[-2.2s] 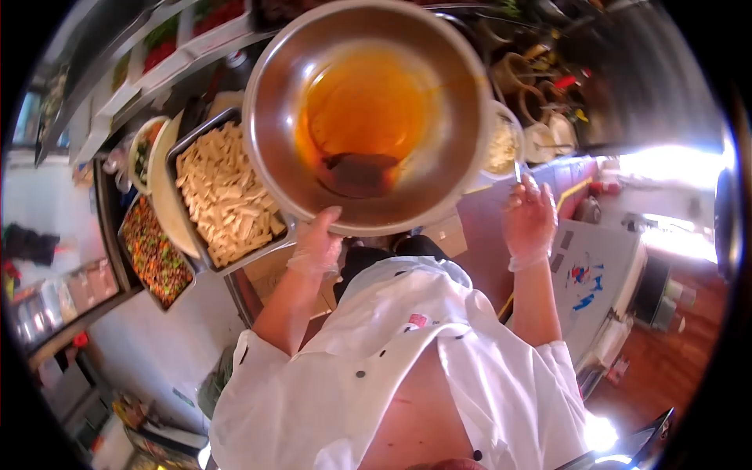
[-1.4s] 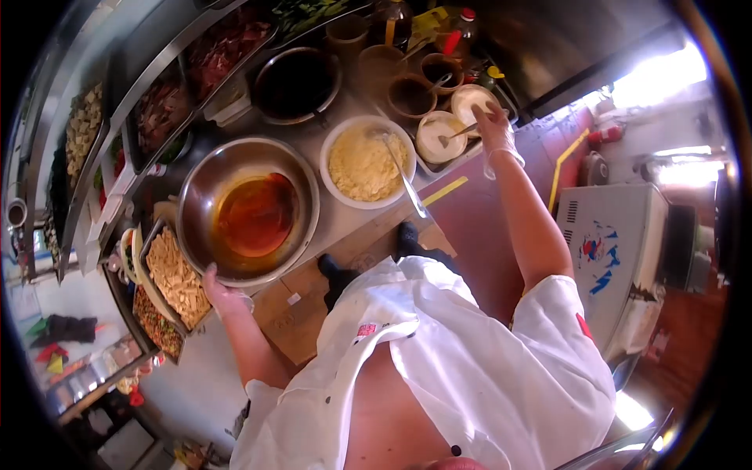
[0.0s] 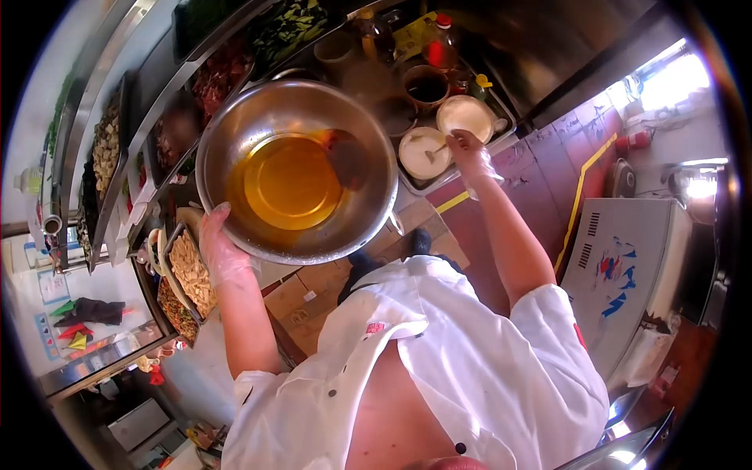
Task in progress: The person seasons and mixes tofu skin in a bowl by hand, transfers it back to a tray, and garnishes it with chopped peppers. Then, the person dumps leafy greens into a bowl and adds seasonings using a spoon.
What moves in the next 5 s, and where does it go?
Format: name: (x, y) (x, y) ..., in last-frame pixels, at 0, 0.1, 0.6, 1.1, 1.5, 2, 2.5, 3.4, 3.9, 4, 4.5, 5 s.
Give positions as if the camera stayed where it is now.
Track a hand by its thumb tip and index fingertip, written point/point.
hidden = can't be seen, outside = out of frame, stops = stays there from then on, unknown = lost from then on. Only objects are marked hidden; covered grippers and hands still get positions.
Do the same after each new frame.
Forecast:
large steel mixing bowl: (296, 172) (298, 174) (297, 179) (293, 178) (305, 177) (303, 186) (305, 190) (287, 196) (247, 245) (246, 243) (244, 224) (232, 297)
small metal seasoning spoon: (439, 149) (436, 149) (438, 157) (461, 139) (404, 152) (481, 123) (493, 124) (448, 137) (436, 148) stops
left hand: (224, 206)/(223, 194) (225, 209)/(224, 197) (223, 219)/(223, 207) (226, 217)/(225, 202) (240, 212)/(235, 204) (232, 228)/(232, 217) (236, 232)/(235, 218) (228, 248)/(230, 237) (233, 297)/(236, 285) (236, 288)/(238, 280) (255, 265)/(260, 264) (254, 331)/(259, 324)
right hand: (448, 139)/(455, 133) (443, 142)/(444, 139) (459, 152)/(460, 152) (490, 136)/(486, 139) (433, 161)/(430, 158) (502, 124)/(502, 123) (521, 126)/(515, 131) (466, 147)/(466, 142) (416, 163)/(430, 143) (391, 187)/(401, 167) (337, 261)/(339, 251) (350, 247)/(353, 239)

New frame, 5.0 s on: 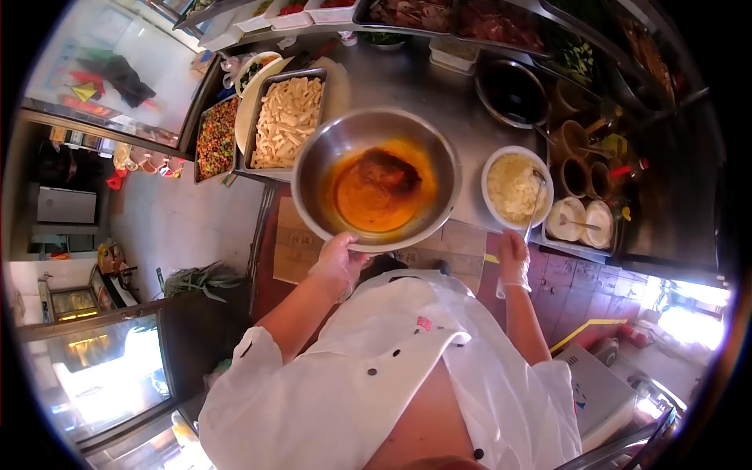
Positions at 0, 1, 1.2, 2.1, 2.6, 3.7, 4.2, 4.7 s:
large steel mixing bowl: (376, 180) (411, 138) (412, 162) (414, 159) (411, 144) (412, 137) stops
rectangular steel tray: (286, 121) (286, 121) (286, 121) (286, 121) (286, 121) (254, 179) (317, 135) (366, 80)
pile of tofu skin strips: (286, 122) (286, 122) (286, 122) (286, 122) (286, 122) (260, 179) (313, 133) (425, 144)
left hand: (354, 230)/(358, 226) (396, 197)/(407, 193) (398, 218)/(406, 212) (399, 217)/(410, 209) (393, 193)/(398, 195) (227, 225)/(227, 227) (266, 132)/(266, 136) (357, 62)/(337, 56)
right hand: (503, 236)/(504, 231) (514, 345)/(514, 338) (515, 326)/(515, 321) (508, 317)/(510, 311) (497, 330)/(500, 326) (469, 335)/(467, 330) (487, 316)/(487, 311) (480, 353)/(481, 351)

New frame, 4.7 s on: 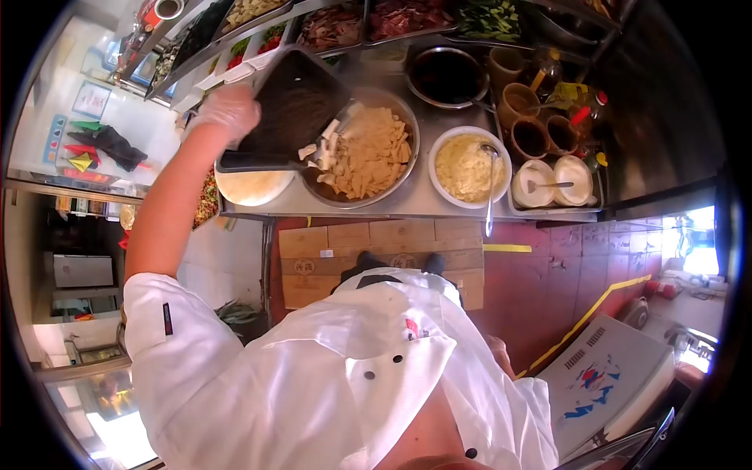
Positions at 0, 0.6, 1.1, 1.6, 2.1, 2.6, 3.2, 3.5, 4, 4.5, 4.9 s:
large steel mixing bowl: (358, 147) (358, 147) (358, 147) (350, 149) (349, 152) (337, 162) (336, 149) (342, 133) (342, 142) (352, 154) (342, 144)
rectangular steel tray: (286, 112) (255, 167) (248, 159) stops
pile of tofu skin strips: (362, 150) (357, 152) (347, 151) (347, 147) (354, 149) (342, 161) (346, 143) (343, 138) (343, 133) (354, 147) (347, 156)
left hand: (255, 103)/(241, 104) (215, 205)/(214, 207) (241, 196)/(246, 202) (324, 192)/(331, 198) (314, 190)/(317, 195) (302, 195)/(305, 201) (307, 192)/(311, 192) (311, 165)/(316, 170) (311, 189)/(318, 192) (317, 192)/(321, 197) (312, 183)/(315, 189)
right hand: (483, 344)/(485, 341) (443, 232)/(443, 229) (343, 160)/(369, 137) (335, 158)/(335, 136) (344, 153)/(345, 138) (340, 172)/(340, 164) (344, 167)/(344, 163) (334, 175)/(340, 175) (339, 165)/(336, 155) (319, 184)/(319, 184) (358, 130)/(369, 131)

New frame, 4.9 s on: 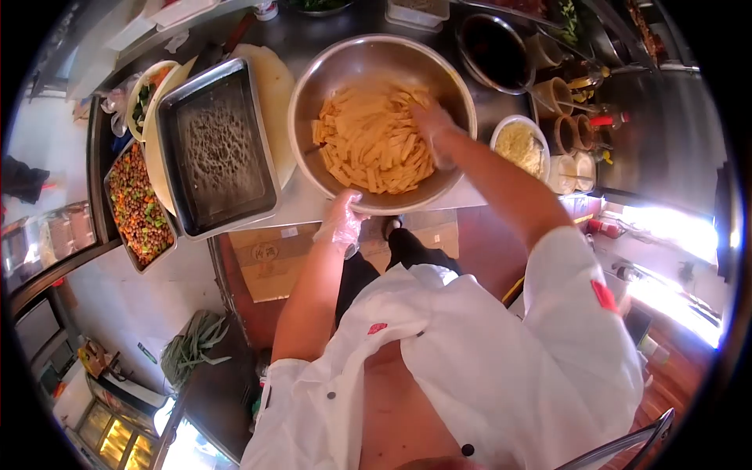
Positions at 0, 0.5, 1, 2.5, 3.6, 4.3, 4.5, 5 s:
large steel mixing bowl: (382, 125) (394, 135) (405, 120) (385, 128) (401, 127) (400, 141) (400, 122) (378, 111)
pile of tofu skin strips: (375, 136) (378, 146) (387, 121) (381, 133) (392, 115) (390, 132) (391, 118) (375, 116)
left hand: (354, 189)/(355, 195) (352, 198)/(352, 204) (375, 180)/(375, 182) (362, 197)/(361, 198) (366, 207)/(363, 206) (365, 209)/(363, 208) (367, 188)/(367, 191) (361, 179)/(363, 183)
right hand: (410, 108)/(414, 107) (382, 190)/(382, 185) (389, 181)/(391, 178) (412, 107)/(422, 104) (394, 166)/(391, 162) (402, 177)/(395, 173) (374, 186)/(370, 181) (392, 102)/(395, 97)

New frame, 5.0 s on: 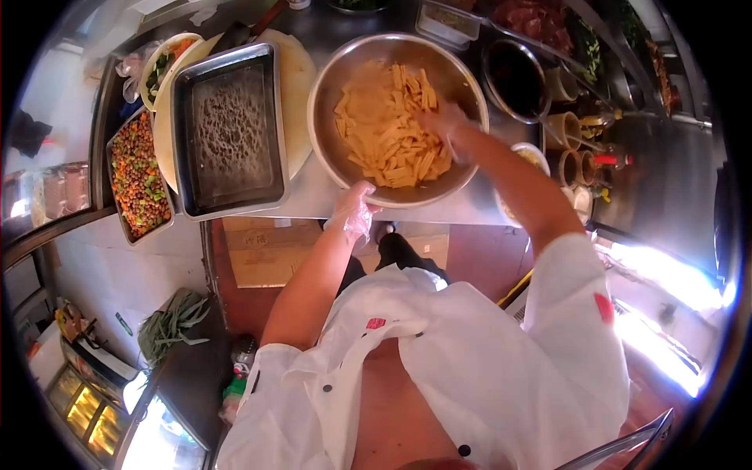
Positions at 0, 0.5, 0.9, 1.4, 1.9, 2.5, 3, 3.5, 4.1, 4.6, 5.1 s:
large steel mixing bowl: (397, 120) (406, 158) (396, 171) (404, 146) (404, 141) (393, 138) (403, 156) (389, 182) (397, 160) (400, 155) (397, 141)
pile of tofu skin strips: (392, 125) (398, 164) (399, 150) (390, 134) (396, 134) (390, 147) (394, 138) (395, 123) (388, 147) (393, 145) (394, 149)
left hand: (370, 184)/(370, 187) (365, 219)/(362, 220) (364, 241)/(363, 236) (367, 209)/(364, 210) (363, 201)/(362, 205) (354, 201)/(353, 203) (362, 220)/(357, 222) (360, 246)/(357, 241) (359, 225)/(357, 222) (362, 220)/(360, 219) (359, 207)/(358, 209)
right hand: (412, 114)/(414, 109) (403, 208)/(396, 193) (413, 189)/(405, 174) (403, 176)/(400, 171) (408, 188)/(401, 185) (391, 117)/(391, 102) (397, 181)/(387, 156) (411, 174)/(405, 168) (395, 190)/(389, 186) (410, 201)/(400, 197) (388, 121)/(384, 112)

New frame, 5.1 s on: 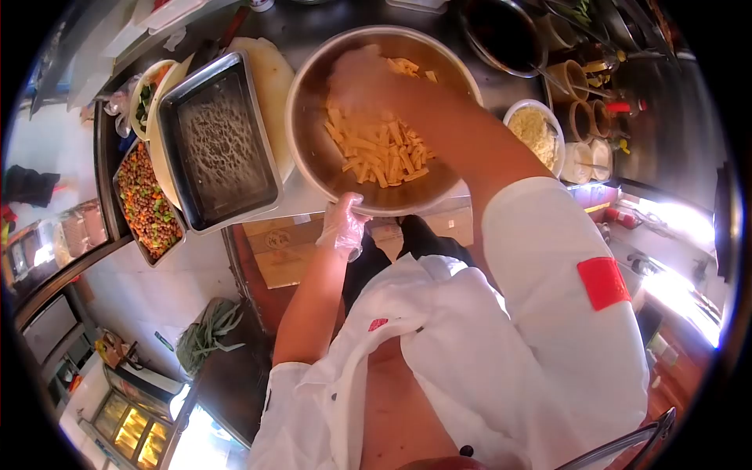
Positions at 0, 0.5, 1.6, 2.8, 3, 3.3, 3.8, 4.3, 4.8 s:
large steel mixing bowl: (384, 120) (400, 121) (391, 140) (408, 113) (405, 114) (406, 121) (404, 119) stops
pile of tofu skin strips: (378, 129) (386, 116) (380, 118) (391, 112) (389, 114) (391, 122) (391, 123) (394, 113) (398, 110)
left hand: (356, 195)/(356, 197) (368, 195)/(365, 195) (364, 213)/(361, 213) (385, 184)/(385, 190) (385, 187)/(384, 192) stops
right hand: (366, 101)/(361, 92) (403, 154)/(395, 127) (405, 168)/(400, 164) (380, 142)/(376, 100) (383, 137)/(377, 102) (374, 96)/(387, 69) (364, 88)/(384, 60) (338, 106)/(347, 76) (340, 134)/(338, 105)

